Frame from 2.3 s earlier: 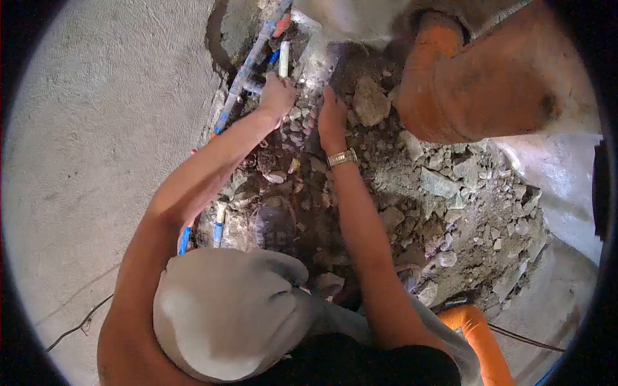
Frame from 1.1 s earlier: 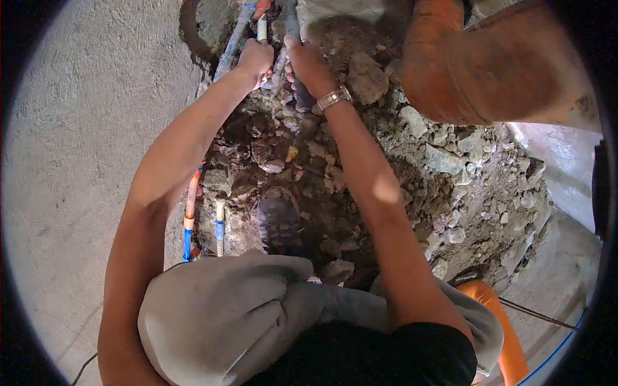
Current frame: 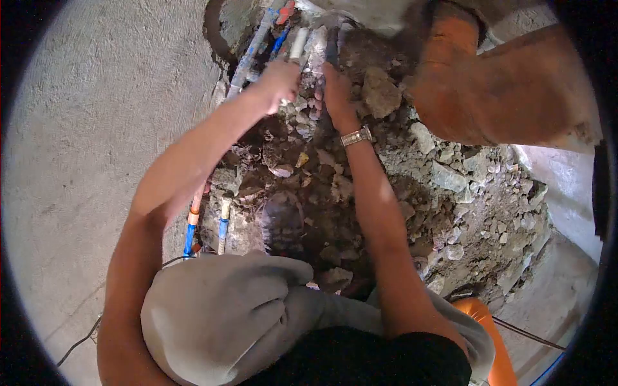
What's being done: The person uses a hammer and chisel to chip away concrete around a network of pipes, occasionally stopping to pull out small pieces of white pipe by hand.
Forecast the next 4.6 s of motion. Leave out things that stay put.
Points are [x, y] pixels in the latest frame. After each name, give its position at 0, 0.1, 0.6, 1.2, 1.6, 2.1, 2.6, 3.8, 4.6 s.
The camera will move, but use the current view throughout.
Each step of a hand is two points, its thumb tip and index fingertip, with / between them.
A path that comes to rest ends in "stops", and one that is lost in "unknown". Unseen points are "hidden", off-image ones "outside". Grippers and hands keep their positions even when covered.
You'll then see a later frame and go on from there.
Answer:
hammer with dark handle: [328, 71] [330, 69] [322, 58] [324, 62] [329, 68] [328, 67] [326, 67] [307, 52] [308, 50]
short white pipe piece: [293, 64] [294, 58] [280, 55] [281, 50] [225, 45] [240, 15] [254, 14] stops
left hand: [297, 63]/[299, 70] [299, 64]/[298, 66] [284, 51]/[288, 57] [284, 61]/[277, 58] [225, 50]/[227, 51] [233, 25]/[248, 14] [235, 15]/[253, 6] [230, 20]/[225, 13] [237, 17]/[233, 9]
right hand: [324, 69]/[319, 85] [322, 69]/[320, 82] [318, 56]/[315, 74] [317, 63]/[317, 80] [324, 70]/[315, 83] [315, 78]/[318, 79] [315, 72]/[317, 86] [287, 67]/[292, 62] [293, 54]/[293, 61]

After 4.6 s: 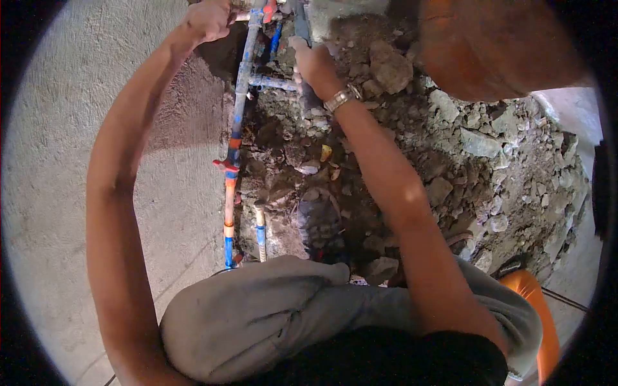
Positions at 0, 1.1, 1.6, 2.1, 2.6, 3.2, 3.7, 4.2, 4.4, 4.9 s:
left hand: [223, 27]/[217, 21] [221, 27]/[222, 16] [224, 30]/[231, 17] [221, 27]/[224, 18] [219, 29]/[226, 23] [226, 24]/[235, 14] [225, 22]/[235, 14] [222, 23]/[227, 17] [224, 24]/[233, 15] [218, 21]/[229, 10]
right hand: [289, 49]/[292, 55] [294, 39]/[303, 54] [297, 36]/[297, 53] [293, 42]/[299, 56] [288, 43]/[294, 61] [288, 42]/[295, 58] [292, 46]/[298, 61] [296, 43]/[299, 62] [300, 41]/[308, 60] [289, 46]/[297, 58]

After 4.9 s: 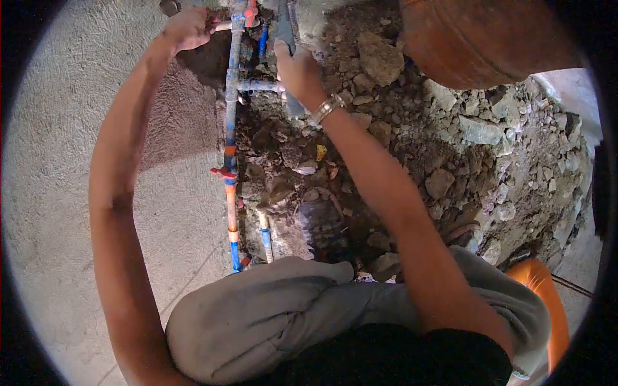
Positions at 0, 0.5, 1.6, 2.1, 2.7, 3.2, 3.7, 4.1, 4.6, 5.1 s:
left hand: [202, 31]/[212, 18] [207, 29]/[208, 22] [208, 24]/[223, 9] [210, 26]/[213, 19] [203, 41]/[210, 30] [202, 47]/[209, 30] [200, 46]/[201, 34] [202, 43]/[201, 34] [205, 28]/[211, 17] [199, 42]/[207, 30]
right hand: [273, 48]/[283, 59] [278, 43]/[285, 62] [272, 47]/[278, 57] [276, 45]/[285, 61] [278, 46]/[286, 64] [281, 43]/[286, 59] [278, 44]/[281, 55] [268, 50]/[273, 66] [279, 42]/[280, 64] [269, 45]/[277, 59]

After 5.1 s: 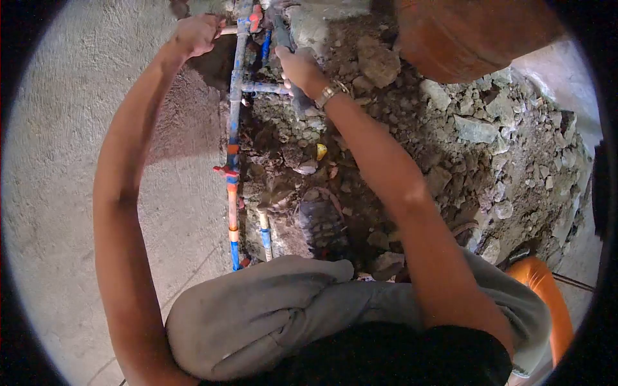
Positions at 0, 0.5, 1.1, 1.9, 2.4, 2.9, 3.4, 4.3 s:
hammer with dark handle: [286, 48] [279, 49] [278, 51] [323, 65] [334, 71] stops
short white pipe piece: [229, 30] [221, 33] [225, 32] [226, 31] [180, 57] [288, 110] [304, 115] [280, 54]
left hand: [206, 43]/[214, 32] [209, 41]/[216, 30] [209, 42]/[217, 28] [212, 41]/[216, 29] [171, 76]/[169, 59] [289, 114]/[290, 108] [310, 133]/[310, 124] [283, 69]/[284, 60]
right hand: [273, 48]/[280, 62] [267, 50]/[277, 66] [270, 48]/[275, 62] [313, 66]/[321, 85] [325, 74]/[330, 87] [325, 82]/[325, 77] [326, 70]/[334, 89] [326, 78]/[328, 81]

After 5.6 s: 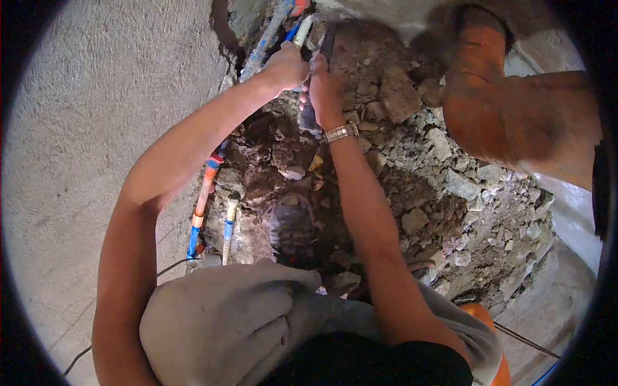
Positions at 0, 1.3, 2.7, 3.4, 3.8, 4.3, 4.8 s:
hammer with dark handle: [322, 64] [325, 59] [333, 59] [334, 56] [346, 56] [338, 53] [326, 57]
left hand: [305, 65]/[289, 57] [311, 54]/[307, 65] [310, 53]/[310, 60] [314, 50]/[313, 59] [310, 53]/[308, 59] [316, 52]/[316, 56] [315, 50]/[316, 55]
right hand: [324, 57]/[315, 75] [328, 55]/[321, 71] [335, 53]/[324, 74] [329, 52]/[322, 73] [337, 53]/[329, 72] [332, 53]/[324, 72] [334, 54]/[328, 69]

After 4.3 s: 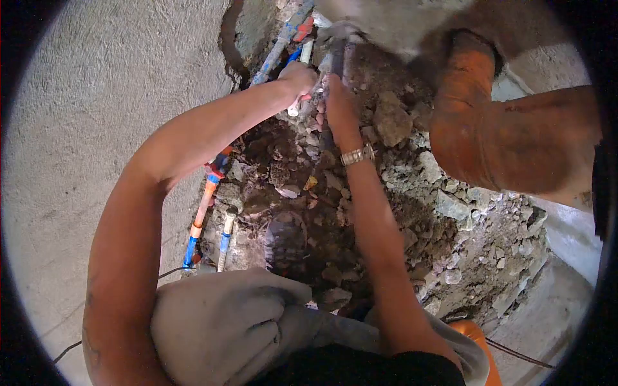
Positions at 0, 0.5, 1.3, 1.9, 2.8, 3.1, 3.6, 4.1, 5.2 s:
hammer with dark handle: [335, 79] [325, 82] [342, 91] [338, 90] [326, 90] [330, 87] [330, 88] [331, 88] [337, 104]
short white pipe piece: [301, 76] [300, 77] [299, 77] [297, 76] [297, 75] [297, 78] [297, 76] [295, 76] [245, 49]
left hand: [316, 76]/[316, 80] [315, 75]/[315, 79] [312, 74]/[311, 78] [309, 80]/[308, 85] [306, 77]/[296, 79] [312, 86]/[310, 88] [302, 88]/[293, 79] [297, 94]/[295, 86] [255, 44]/[257, 40]
right hand: [330, 79]/[322, 97] [332, 79]/[326, 93] [342, 88]/[332, 109] [337, 86]/[327, 104] [323, 85]/[315, 103] [326, 83]/[318, 105] [330, 84]/[321, 101] [330, 84]/[321, 101] [332, 104]/[327, 119]

